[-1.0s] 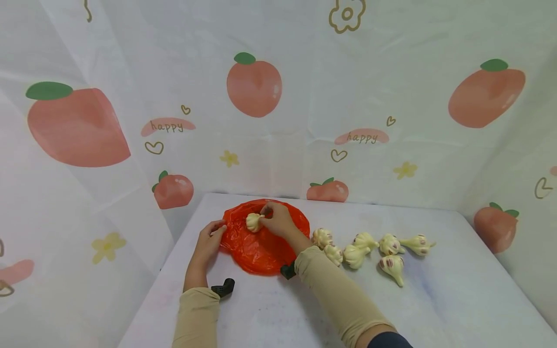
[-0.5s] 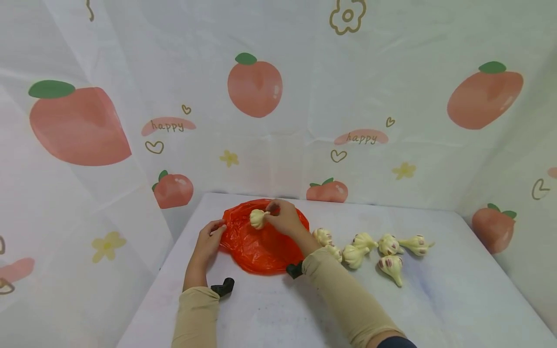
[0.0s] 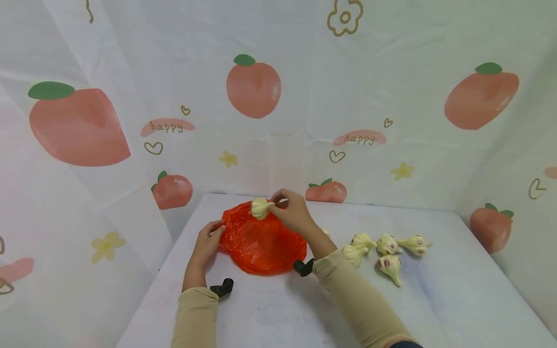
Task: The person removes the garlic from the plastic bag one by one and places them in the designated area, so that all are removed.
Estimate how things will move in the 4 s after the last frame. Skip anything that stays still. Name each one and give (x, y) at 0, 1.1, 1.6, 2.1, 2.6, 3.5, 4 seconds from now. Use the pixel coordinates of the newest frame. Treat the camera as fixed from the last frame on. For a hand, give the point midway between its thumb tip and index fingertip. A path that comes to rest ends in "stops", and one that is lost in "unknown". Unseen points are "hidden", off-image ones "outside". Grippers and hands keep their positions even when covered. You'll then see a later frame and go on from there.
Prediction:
white garlic bulb: (260, 209) (307, 205) (346, 209) (378, 222) (401, 235) (415, 254) (414, 260)
right hand: (267, 206) (320, 205) (363, 211) (397, 225) (420, 239) (434, 259) (432, 265)

